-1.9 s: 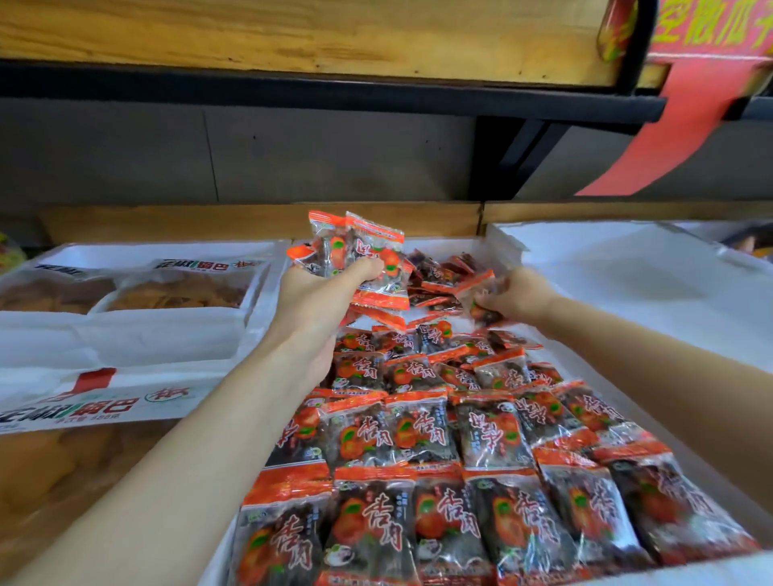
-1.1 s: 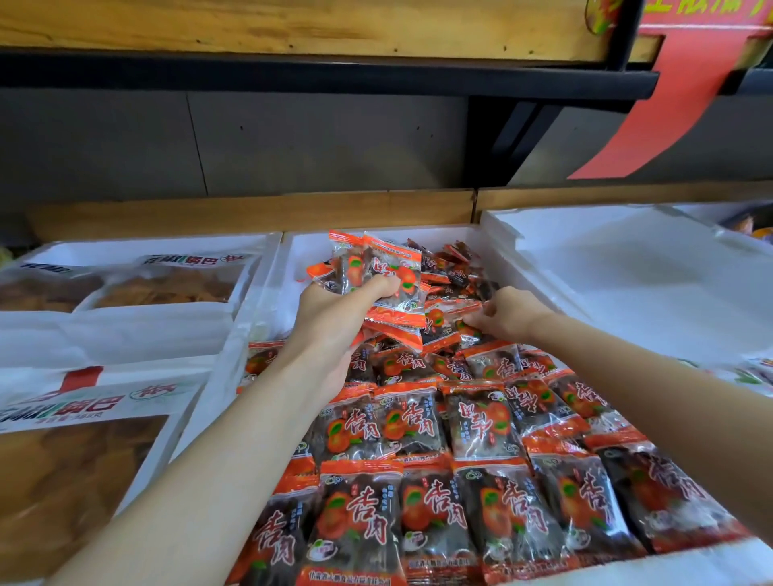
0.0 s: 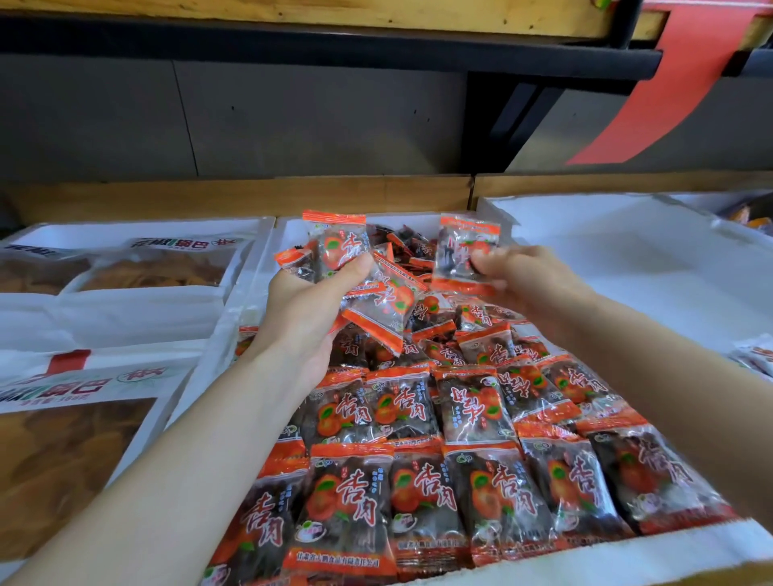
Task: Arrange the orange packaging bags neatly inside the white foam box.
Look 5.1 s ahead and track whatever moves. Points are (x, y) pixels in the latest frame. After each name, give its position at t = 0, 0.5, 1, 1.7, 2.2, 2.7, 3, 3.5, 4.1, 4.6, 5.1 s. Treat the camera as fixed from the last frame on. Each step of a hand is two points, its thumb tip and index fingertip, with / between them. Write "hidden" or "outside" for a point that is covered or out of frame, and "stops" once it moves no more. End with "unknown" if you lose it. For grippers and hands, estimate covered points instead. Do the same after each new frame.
orange-edged snack packet: (466, 254) (466, 312) hidden hidden (471, 314) stops
orange-edged snack packet: (384, 302) (385, 306) (385, 321) (440, 304) (535, 328) (529, 336) hidden hidden hidden (531, 338) (531, 338)
orange-edged snack packet: hidden hidden hidden hidden (409, 303) (411, 312) (418, 311) (430, 253) (419, 285) (505, 274) (502, 306)
orange-edged snack packet: (338, 246) (339, 252) (344, 255) (387, 261) (383, 264) (385, 271) (381, 269) (351, 266) (378, 257) (373, 254) (365, 256)
orange-edged snack packet: (297, 262) (299, 266) (301, 268) (345, 273) (340, 276) (342, 282) (338, 281) (316, 279) (338, 273) (332, 268) (327, 271)
left hand: (376, 254)/(364, 254) (374, 256)/(361, 254) (368, 258)/(355, 259) (415, 277)/(398, 274) (407, 276)/(387, 273) (412, 282)/(394, 273) (408, 272)/(397, 271) (379, 270)/(378, 271) (413, 287)/(408, 273) (397, 269)/(396, 265) (396, 265)/(390, 265)
right hand: (465, 262)/(466, 277) (453, 340)/(470, 351) (392, 308)/(388, 316) (432, 315)/(435, 303) (533, 317)/(546, 336) (532, 323)/(548, 338) (497, 278)/(493, 267) (438, 259)/(449, 256) (437, 279)/(420, 270) (506, 264)/(523, 285) (500, 299)/(514, 304)

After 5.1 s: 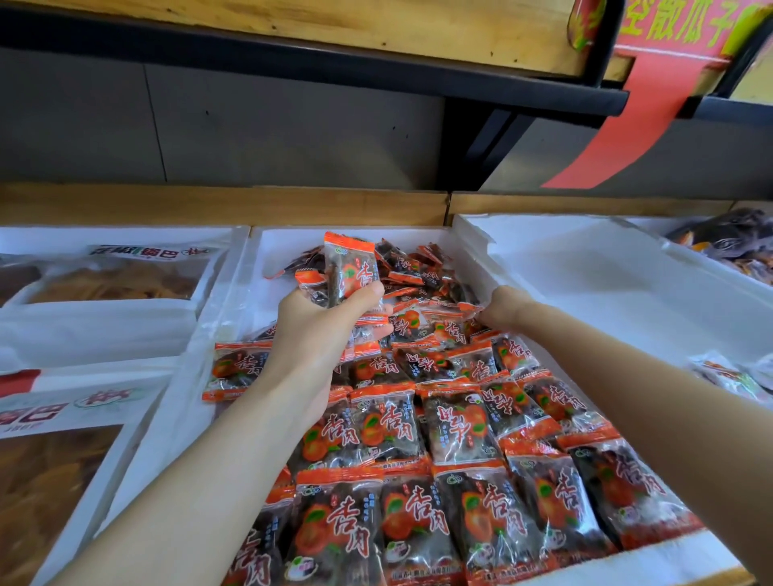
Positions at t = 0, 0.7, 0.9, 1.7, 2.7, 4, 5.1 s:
orange-edged snack packet: (353, 272) (385, 297) (410, 279) (332, 400) hidden (319, 424) (319, 424)
orange-edged snack packet: (313, 286) (343, 308) (341, 310) (247, 300) (356, 380) (426, 526) hidden
left hand: (384, 281)/(377, 281) (410, 311)/(407, 313) (375, 278)/(379, 312) (257, 280)/(266, 265) (372, 452)/(360, 385) outside/(419, 497) (361, 287)/(356, 268)
right hand: (479, 314)/(493, 320) (401, 280)/(393, 294) (421, 266)/(422, 274) (328, 374)/(332, 379) (382, 350)/(377, 369) (435, 526)/(375, 468) (392, 286)/(392, 247)

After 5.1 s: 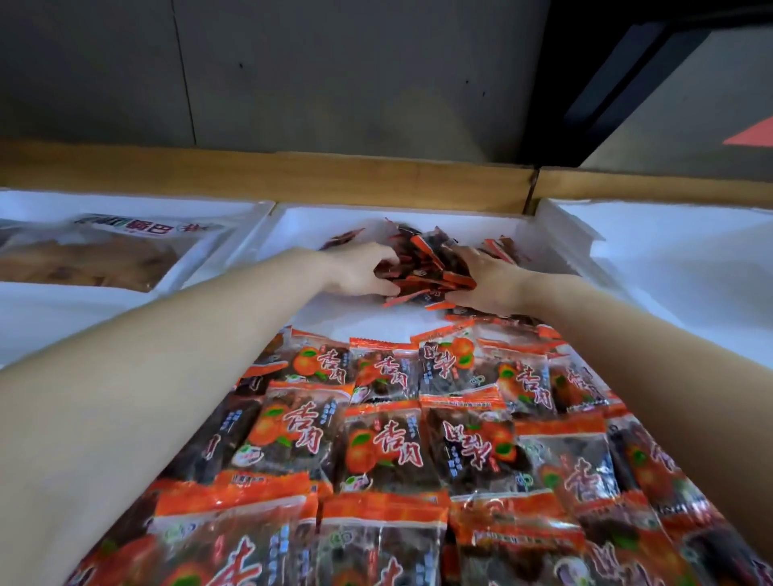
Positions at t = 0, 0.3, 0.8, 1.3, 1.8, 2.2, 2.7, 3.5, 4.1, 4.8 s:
bunch of orange-edged snack packets: (393, 266) (395, 258) (374, 246) (291, 235) (298, 249) (279, 238) (273, 238) (280, 259) (280, 259) (261, 247)
left hand: (399, 289)/(396, 262) (378, 277)/(380, 271) (372, 269)/(379, 249) (264, 152)/(328, 183) (277, 223)/(282, 228) (266, 219)/(269, 226) (271, 220)/(272, 226) (247, 250)/(291, 240) (276, 181)/(319, 220) (280, 211)/(270, 219)
right hand: (440, 291)/(446, 237) (456, 277)/(456, 250) (417, 192)/(402, 161) (344, 237)/(281, 209) (440, 286)/(443, 239) (431, 289)/(434, 272) (401, 284)/(397, 258) (270, 241)/(265, 209) (274, 255)/(287, 192) (426, 289)/(441, 253)

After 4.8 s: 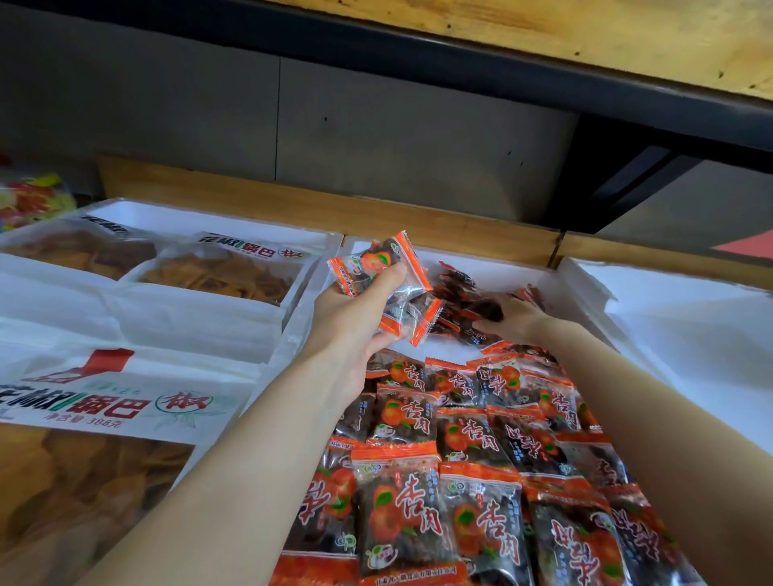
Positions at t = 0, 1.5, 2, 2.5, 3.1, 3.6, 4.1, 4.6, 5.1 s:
bunch of orange-edged snack packets: (389, 288) (353, 244) (301, 246) (313, 261) (346, 308) (355, 300) (330, 281) (349, 294) (383, 301)
orange-edged snack packet: (486, 312) (474, 316) (364, 338) (344, 354) hidden hidden (347, 360) (347, 360) hidden
orange-edged snack packet: hidden hidden hidden hidden (361, 300) (384, 272) (411, 340) (401, 362) hidden
left hand: (408, 265)/(397, 269) (381, 231)/(364, 226) (328, 232)/(314, 235) (338, 251)/(325, 249) (379, 309)/(367, 293) (371, 293)/(357, 270) (350, 271)/(329, 245) (370, 275)/(352, 261) (402, 280)/(389, 263)
right hand: (471, 323)/(482, 294) (475, 294)/(464, 305) (363, 316)/(359, 319) (330, 342)/(332, 337) (354, 280)/(355, 276) (396, 285)/(405, 267) (406, 346)/(413, 304) (402, 329)/(409, 313) (408, 325)/(410, 305)

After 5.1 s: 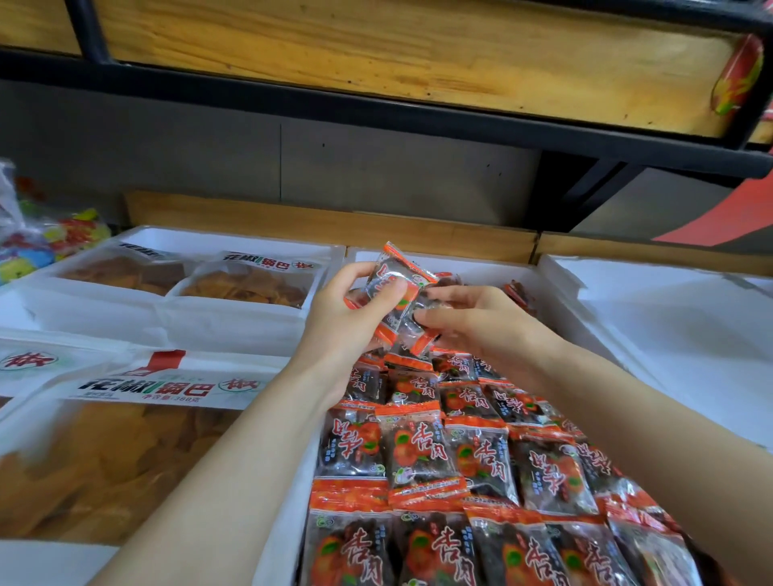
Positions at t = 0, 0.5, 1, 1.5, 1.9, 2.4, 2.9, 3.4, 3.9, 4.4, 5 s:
bunch of orange-edged snack packets: (393, 296) (398, 311) (400, 306) (372, 293) (394, 301) (428, 334) (494, 325) (478, 344) (473, 363) stops
orange-edged snack packet: (417, 324) (427, 303) (435, 304) (458, 336) (453, 352) hidden hidden hidden hidden hidden hidden
left hand: (406, 279)/(395, 267) (379, 273)/(403, 279) (431, 302)/(413, 268) (384, 285)/(378, 272) (402, 302)/(393, 284) (431, 324)/(431, 306) (501, 288)/(499, 279) (467, 351)/(462, 323) unknown
right hand: (413, 313)/(413, 298) (435, 320)/(416, 296) (449, 302)/(452, 284) (463, 333)/(469, 334) (454, 327)/(466, 312) (450, 329)/(453, 324) (509, 313)/(520, 320) (495, 329)/(495, 309) (486, 350)/(475, 321) (525, 335)/(540, 318) (551, 312)/(550, 314)

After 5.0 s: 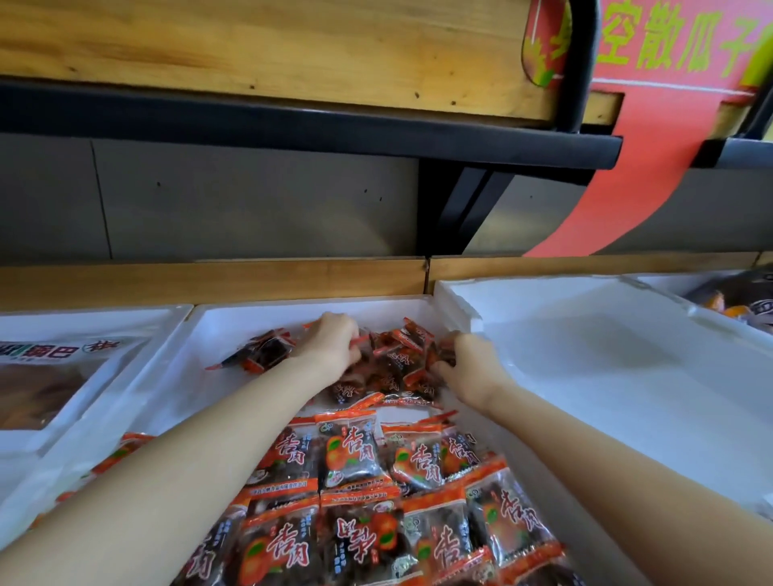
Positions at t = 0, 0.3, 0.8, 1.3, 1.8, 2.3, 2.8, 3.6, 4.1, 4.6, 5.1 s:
bunch of orange-edged snack packets: (360, 346) (342, 319) (353, 337) (303, 393) (279, 397) (213, 369) (193, 360) (146, 361) (127, 359) (121, 354) (143, 372)
orange-edged snack packet: (442, 353) (429, 325) (366, 325) hidden hidden hidden hidden hidden hidden hidden hidden
orange-edged snack packet: hidden hidden hidden hidden hidden (354, 385) (329, 375) (209, 347) (174, 347) (165, 341) (176, 365)
left hand: (349, 348)/(350, 356) (330, 309)/(329, 312) (380, 377)/(382, 343) (311, 350)/(320, 352) (283, 348)/(291, 350) (216, 330)/(223, 330) (190, 323)/(198, 322) (129, 315)/(151, 325) (164, 318)/(165, 313) (150, 315)/(141, 316) (158, 332)/(124, 346)
right hand: (438, 356)/(439, 357) (428, 317)/(428, 303) (375, 310)/(372, 320) (429, 354)/(427, 366) (426, 385)/(443, 407) (361, 387)/(368, 393) (332, 394)/(347, 376) (196, 325)/(203, 320) (230, 312)/(224, 309) (292, 392)/(288, 384) (274, 348)/(291, 324)

